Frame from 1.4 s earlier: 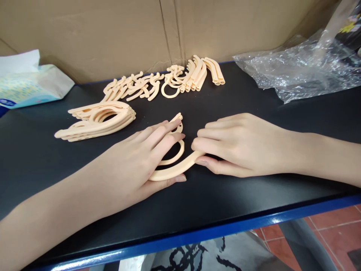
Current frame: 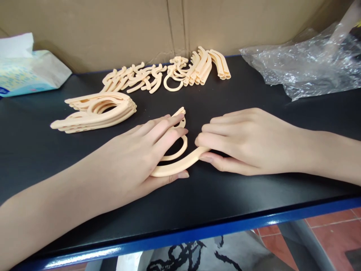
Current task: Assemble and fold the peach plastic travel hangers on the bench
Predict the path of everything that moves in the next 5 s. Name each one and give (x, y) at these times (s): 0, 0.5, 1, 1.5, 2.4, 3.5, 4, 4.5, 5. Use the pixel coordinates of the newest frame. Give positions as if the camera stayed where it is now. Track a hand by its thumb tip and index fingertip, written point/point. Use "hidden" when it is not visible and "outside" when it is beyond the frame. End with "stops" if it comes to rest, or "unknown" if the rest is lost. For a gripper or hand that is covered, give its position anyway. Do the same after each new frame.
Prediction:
right hand: (201, 154)/(201, 148) (201, 153)/(206, 150) (201, 153)/(206, 151) (201, 154)/(208, 151) stops

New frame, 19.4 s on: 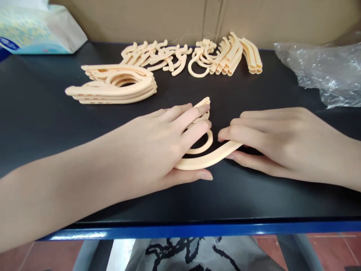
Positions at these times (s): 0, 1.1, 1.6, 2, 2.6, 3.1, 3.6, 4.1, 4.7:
peach plastic folding travel hanger: (201, 146) (209, 155) (208, 143) (217, 137) (217, 135) (216, 138) (216, 132) (238, 138) (268, 162)
left hand: (211, 176)/(206, 132) (218, 207)/(217, 135) (216, 179)/(218, 125) (210, 155)/(225, 130) (217, 160)/(221, 123) (210, 156)/(222, 125) (210, 142)/(220, 111) (195, 126)/(235, 134) (233, 155)/(233, 130)
right hand: (227, 151)/(228, 148) (230, 154)/(250, 157) (228, 158)/(229, 154) (225, 149)/(228, 141) (225, 149)/(234, 138) (241, 121)/(239, 119) (232, 142)/(225, 132) (248, 91)/(243, 95) (233, 118)/(253, 108)

